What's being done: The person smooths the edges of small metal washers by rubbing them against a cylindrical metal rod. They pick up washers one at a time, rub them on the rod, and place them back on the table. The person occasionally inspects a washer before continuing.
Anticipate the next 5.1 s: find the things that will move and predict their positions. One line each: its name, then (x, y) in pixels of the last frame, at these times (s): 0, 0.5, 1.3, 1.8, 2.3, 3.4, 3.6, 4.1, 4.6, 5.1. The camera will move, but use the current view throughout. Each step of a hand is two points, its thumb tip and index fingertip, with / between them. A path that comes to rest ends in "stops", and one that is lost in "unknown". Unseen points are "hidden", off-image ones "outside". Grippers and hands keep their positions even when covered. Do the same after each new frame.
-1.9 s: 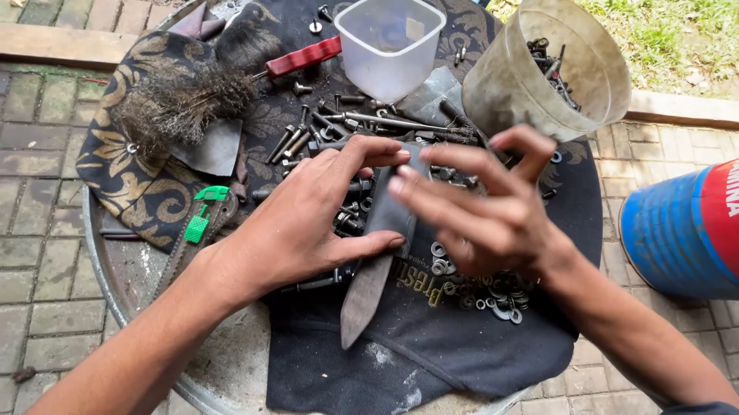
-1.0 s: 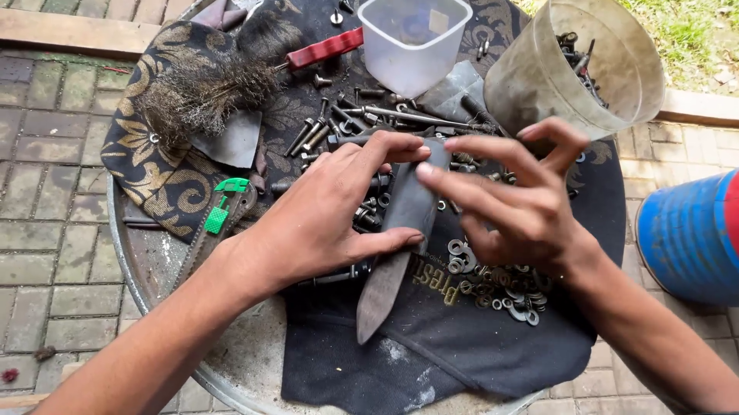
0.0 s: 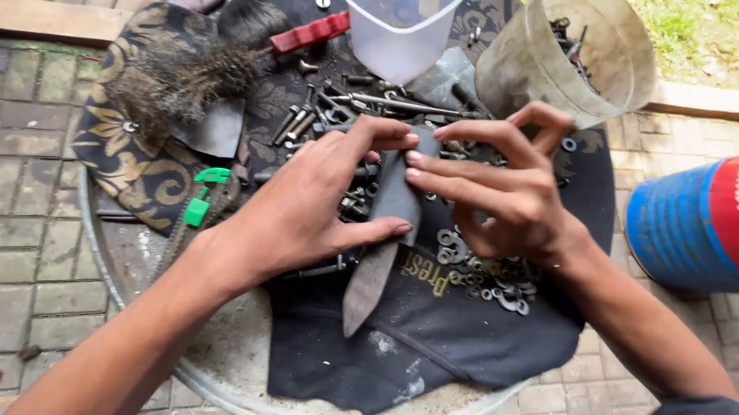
right hand: (453, 176)/(406, 176) (461, 176)/(421, 161) (460, 190)/(416, 167) (462, 194)/(414, 176) (456, 200)/(403, 189) (454, 194)/(406, 188) (453, 202)/(398, 202) (454, 182)/(408, 179) (447, 202)/(402, 191) (452, 189)/(407, 184)

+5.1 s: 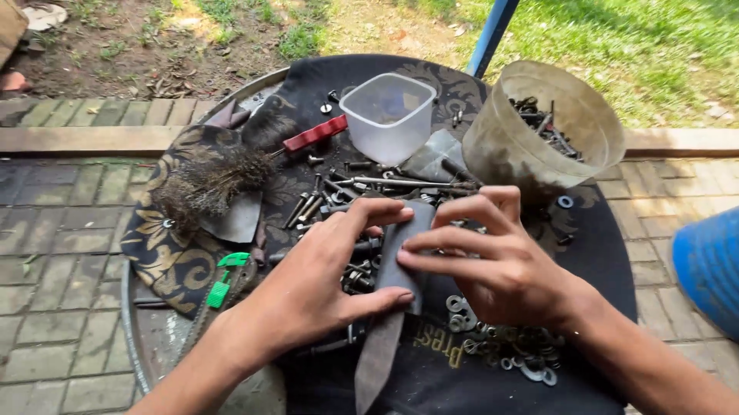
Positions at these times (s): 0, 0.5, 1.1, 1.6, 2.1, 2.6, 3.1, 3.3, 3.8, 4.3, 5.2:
small metal washer: hidden hidden (416, 249) (455, 219) (466, 217) (491, 284) hidden hidden hidden hidden hidden
small dark split washer: hidden hidden hidden hidden hidden hidden hidden hidden (510, 280) (410, 247) hidden
right hand: (446, 259)/(404, 258) (445, 257)/(403, 256) (435, 261)/(416, 257) (458, 222)/(459, 218) (468, 226)/(465, 216) (505, 303)/(487, 289) (497, 290)/(477, 275) (492, 302)/(506, 299) (499, 282)/(507, 279) (410, 237)/(411, 231) (440, 265)/(408, 252)

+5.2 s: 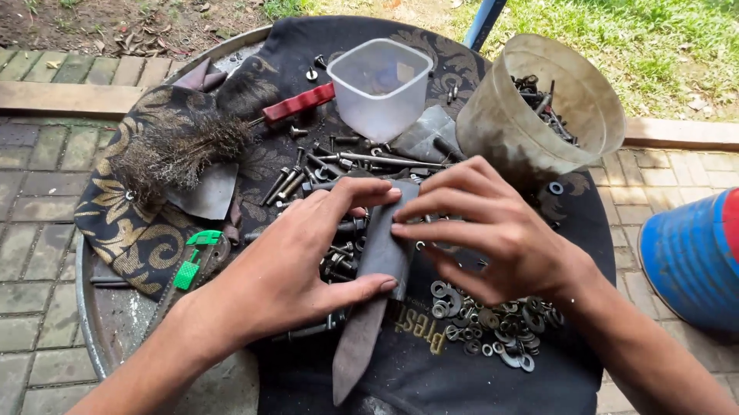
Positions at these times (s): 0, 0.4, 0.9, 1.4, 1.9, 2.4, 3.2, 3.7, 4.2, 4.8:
small dark split washer: hidden hidden hidden hidden hidden hidden hidden (408, 219) (405, 234) (394, 245)
left hand: (393, 286)/(395, 196) (394, 287)/(396, 195) (392, 289)/(392, 195) (393, 291)/(391, 194) (390, 291)/(391, 201) (392, 294)/(392, 197) (395, 295)/(391, 202) (392, 292)/(393, 201) (376, 231)/(374, 221) (382, 246)/(384, 244)
right hand: (427, 248)/(394, 233) (427, 246)/(398, 230) (412, 282)/(383, 266) (418, 272)/(381, 258) (420, 287)/(378, 274) (416, 278)/(377, 269) (410, 256)/(396, 245) (416, 221)/(453, 189) (415, 232)/(477, 206) (420, 227)/(441, 219)

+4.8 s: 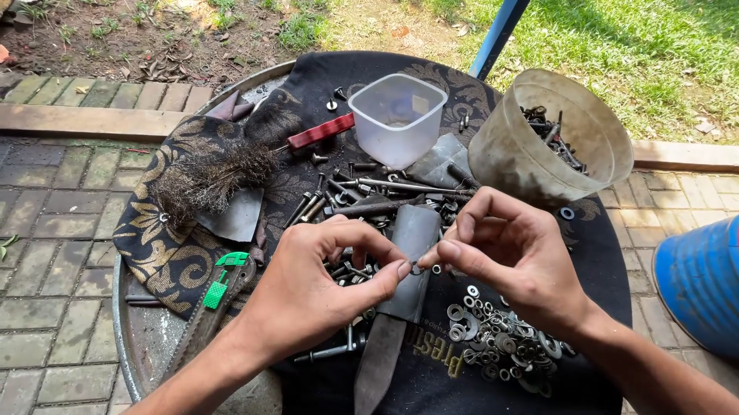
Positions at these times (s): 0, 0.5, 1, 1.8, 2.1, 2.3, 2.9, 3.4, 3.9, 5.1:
left hand: (405, 270)/(406, 268) (406, 269)/(405, 265) (410, 270)/(408, 272) (379, 244)/(392, 233) (400, 290)/(424, 201) (405, 306)/(416, 214) (407, 315)/(415, 226) (404, 309)/(419, 217) (404, 314)/(418, 208) (400, 315)/(414, 206)
right hand: (441, 252)/(460, 244) (426, 274)/(423, 269) (431, 269)/(421, 276) (439, 261)/(415, 252) (423, 288)/(401, 273) (436, 262)/(408, 251) (441, 243)/(414, 239) (449, 270)/(417, 258) (446, 310)/(405, 289) (452, 295)/(408, 263)

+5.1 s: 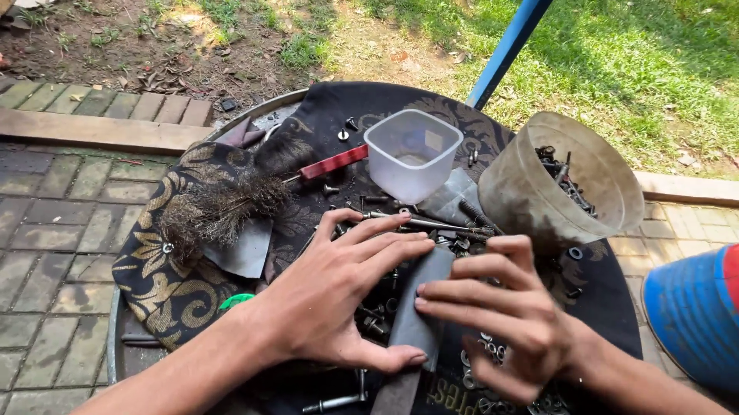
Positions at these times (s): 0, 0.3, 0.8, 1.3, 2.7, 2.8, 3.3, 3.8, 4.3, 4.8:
left hand: (417, 366)/(431, 249) (418, 366)/(432, 247) (417, 365)/(430, 251) (419, 365)/(427, 245) (416, 363)/(436, 256) (419, 363)/(436, 257) (419, 362)/(434, 257) (419, 362)/(435, 258) (416, 318)/(438, 255) (412, 303)/(436, 257)
right hand: (469, 343)/(424, 308) (473, 308)/(431, 278) (473, 305)/(431, 270) (465, 281)/(433, 257) (471, 364)/(427, 334) (474, 292)/(440, 270) (473, 286)/(446, 262) (473, 292)/(441, 275) (470, 335)/(435, 313) (465, 327)/(431, 303)

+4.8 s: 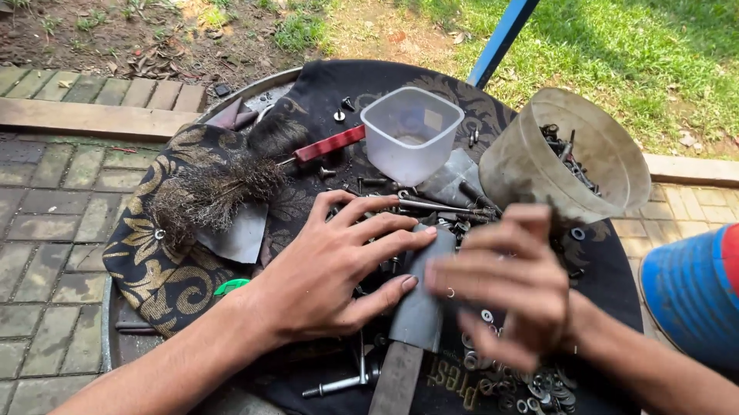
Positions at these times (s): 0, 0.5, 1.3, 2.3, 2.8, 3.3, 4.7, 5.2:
small dark split washer: hidden hidden hidden hidden hidden hidden (442, 261) (467, 272)
left hand: (411, 285)/(436, 237) (412, 288)/(436, 238) (409, 286)/(434, 234) (392, 276)/(399, 254) (381, 280)/(390, 269) (377, 267)/(380, 247) (439, 262)/(435, 270) (462, 271)/(462, 288)
right hand: (465, 308)/(431, 285) (471, 302)/(432, 279) (450, 303)/(433, 295) (456, 304)/(429, 280) (466, 300)/(434, 283) (464, 316)/(429, 287) (452, 302)/(480, 269) (474, 285)/(485, 268)

